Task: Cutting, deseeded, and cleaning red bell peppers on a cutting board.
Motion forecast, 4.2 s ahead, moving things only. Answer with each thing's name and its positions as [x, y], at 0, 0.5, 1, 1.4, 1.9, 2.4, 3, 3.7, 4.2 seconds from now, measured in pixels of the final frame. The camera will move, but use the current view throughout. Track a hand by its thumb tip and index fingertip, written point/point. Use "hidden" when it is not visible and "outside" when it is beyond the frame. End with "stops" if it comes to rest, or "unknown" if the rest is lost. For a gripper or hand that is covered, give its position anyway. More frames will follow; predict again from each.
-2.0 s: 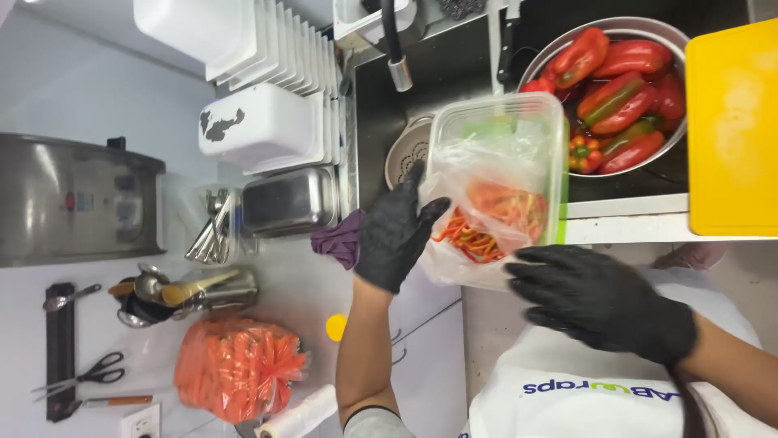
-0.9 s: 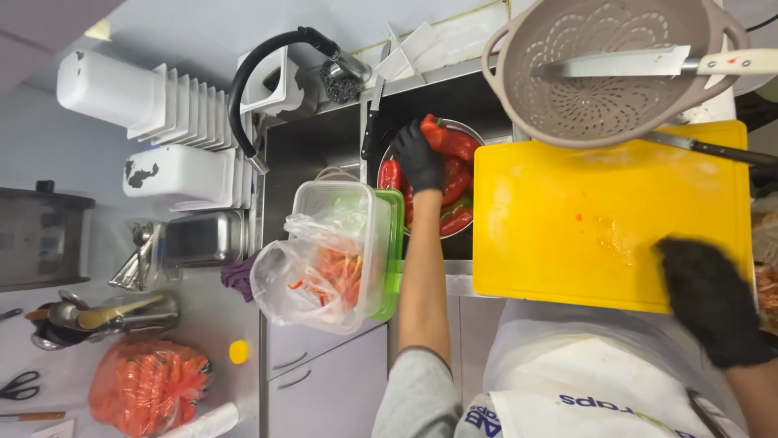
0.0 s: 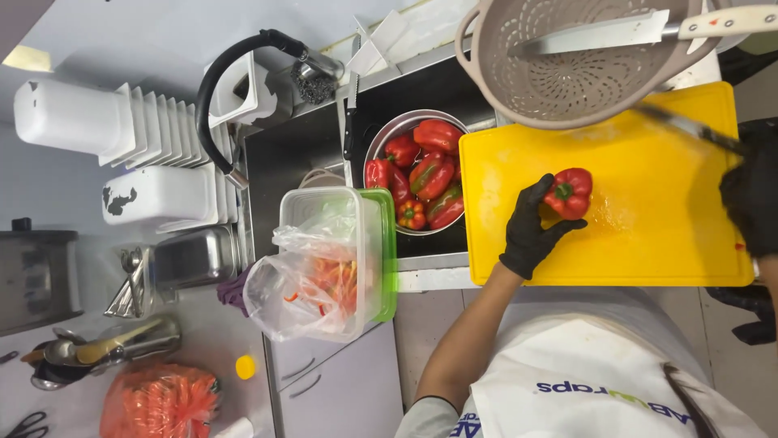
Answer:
black-handled knife: [666, 149] [628, 218] [631, 219] [640, 217] [625, 196] [625, 200] [608, 211] [617, 243] [616, 252]
red bell pepper: [569, 193] [607, 188] [607, 183] [612, 187] [606, 185] [617, 189] [592, 185] [632, 208] [629, 213]
left hand: [583, 228]/[550, 181] [605, 219]/[577, 176] [604, 215]/[588, 174] [588, 203]/[593, 178] [584, 202]/[598, 184] [581, 203]/[599, 182] [563, 210]/[577, 192] [651, 225]/[665, 188] [648, 225]/[657, 193]

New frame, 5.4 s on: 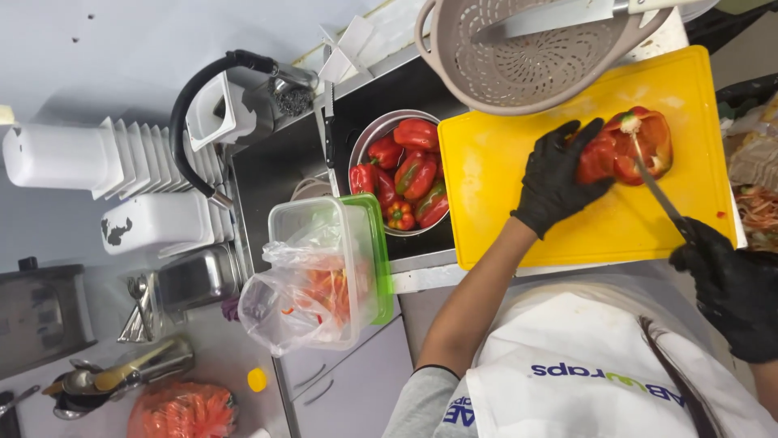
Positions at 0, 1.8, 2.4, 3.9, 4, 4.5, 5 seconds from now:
black-handled knife: [666, 204] [639, 176] [604, 199] [572, 195] [583, 199] [582, 187] [618, 196]
red bell pepper: [604, 155] [569, 121] stops
long red bell pepper: [416, 174] [452, 174] [566, 180] [554, 161] [556, 166] [545, 172] [520, 156]
left hand: [613, 182]/[601, 121] [487, 193]/[448, 157] [566, 215]/[543, 160] [560, 203]/[529, 151] [564, 203]/[533, 148] [557, 202]/[526, 152] [507, 167]/[493, 134]
right hand: [704, 247]/[685, 233] [663, 233]/[667, 211] [626, 272]/[620, 223] [589, 241]/[578, 208] [594, 240]/[581, 207] [598, 231]/[589, 204] [655, 238]/[654, 221]

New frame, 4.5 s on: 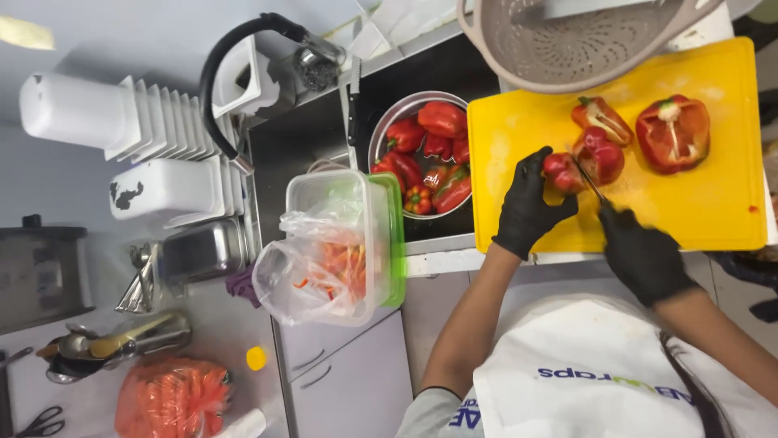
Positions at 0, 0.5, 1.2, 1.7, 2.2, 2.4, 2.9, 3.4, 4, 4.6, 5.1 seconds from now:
black-handled knife: [596, 191] [638, 197] [655, 148] [659, 160] [663, 173] [626, 182] [588, 207] [618, 201] [612, 194] [604, 208] [598, 206]
long red bell pepper: [566, 170] [535, 158] [531, 124] stops
red bell pepper: [442, 118] [442, 118] [442, 118] [437, 119] [458, 137] [543, 186] [556, 192] [545, 200] [566, 188] [579, 193] [579, 192]
left hand: [575, 202]/[546, 151] [521, 169]/[508, 136] [534, 131]/[503, 92] [434, 123]/[437, 100] [481, 151]/[451, 126] [548, 200]/[526, 161] [557, 213]/[546, 168] [540, 226]/[527, 195] [585, 213]/[550, 151] [582, 214]/[561, 177] [580, 213]/[559, 179]
right hand: [611, 236]/[602, 208] [674, 240]/[674, 222] [651, 176]/[653, 166] unknown

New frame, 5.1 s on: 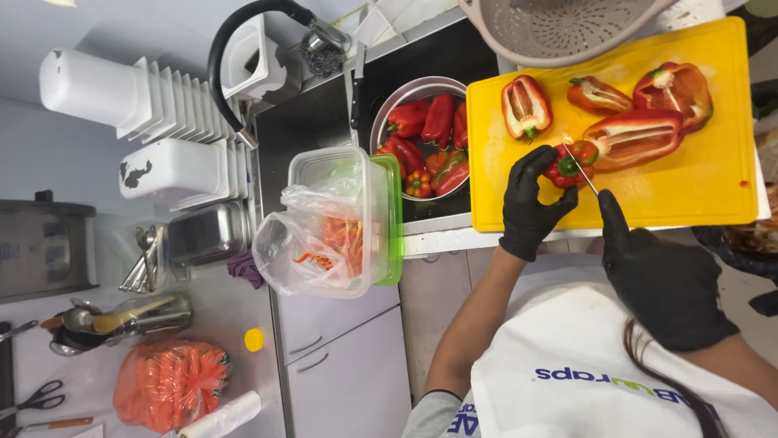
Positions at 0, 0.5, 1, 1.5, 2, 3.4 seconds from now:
black-handled knife: [588, 180] [587, 173] [584, 168] [583, 183] [579, 185] [587, 202]
red bell pepper: [570, 164] [576, 167] [574, 162] [569, 157] [560, 161] [526, 173]
left hand: [571, 187]/[552, 151] [573, 191]/[557, 153] [572, 188]/[553, 153] [569, 181]/[548, 148] [565, 181]/[541, 149] [513, 187]/[492, 163]
right hand: [609, 244]/[605, 192] [608, 233]/[601, 176] [598, 239]/[599, 173] [598, 224]/[606, 193] [595, 221]/[594, 188] [618, 246]/[624, 227]

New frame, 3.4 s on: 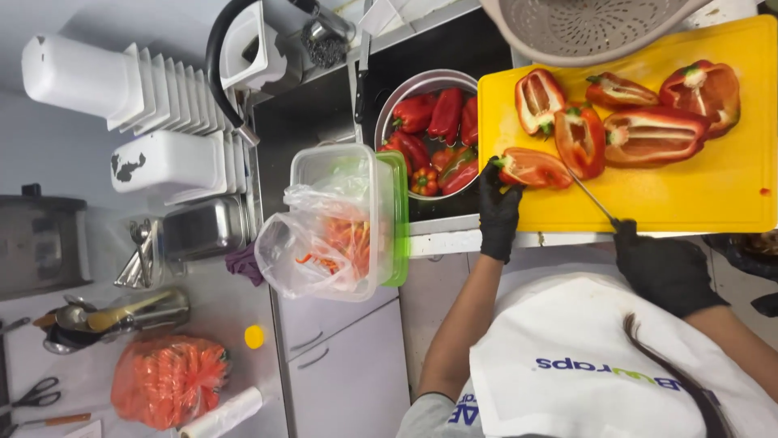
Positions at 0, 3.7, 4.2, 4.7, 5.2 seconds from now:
black-handled knife: [596, 202] hidden hidden hidden [705, 215]
red bell pepper: [532, 169] [550, 170] stops
large red bell pepper: [445, 114] [456, 99] [410, 82] [368, 86] [547, 158]
left hand: [520, 186]/[499, 161] [480, 117]/[466, 106] [432, 101]/[389, 80] [403, 99]/[364, 82] [551, 186]/[527, 134]

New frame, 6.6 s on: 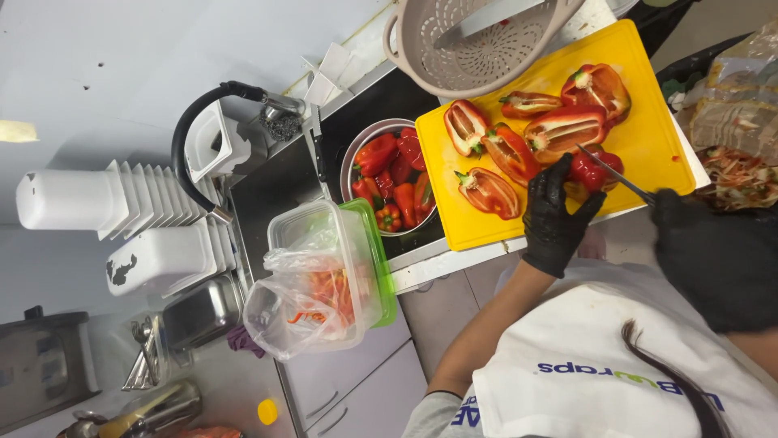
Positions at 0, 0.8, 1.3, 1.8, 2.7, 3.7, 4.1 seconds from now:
black-handled knife: [625, 181] [609, 205] [598, 210] [615, 206] [655, 199] outside outside
large red bell pepper: [594, 169] [591, 170] [579, 168] [525, 181] [616, 135] outside outside
left hand: [599, 195]/[566, 156] [598, 195]/[561, 159] [589, 194]/[553, 161] [510, 187]/[494, 165] [595, 121]/[622, 109] outside outside
right hand: [670, 230]/[669, 206] [623, 235]/[621, 214] [623, 247]/[621, 222] unknown

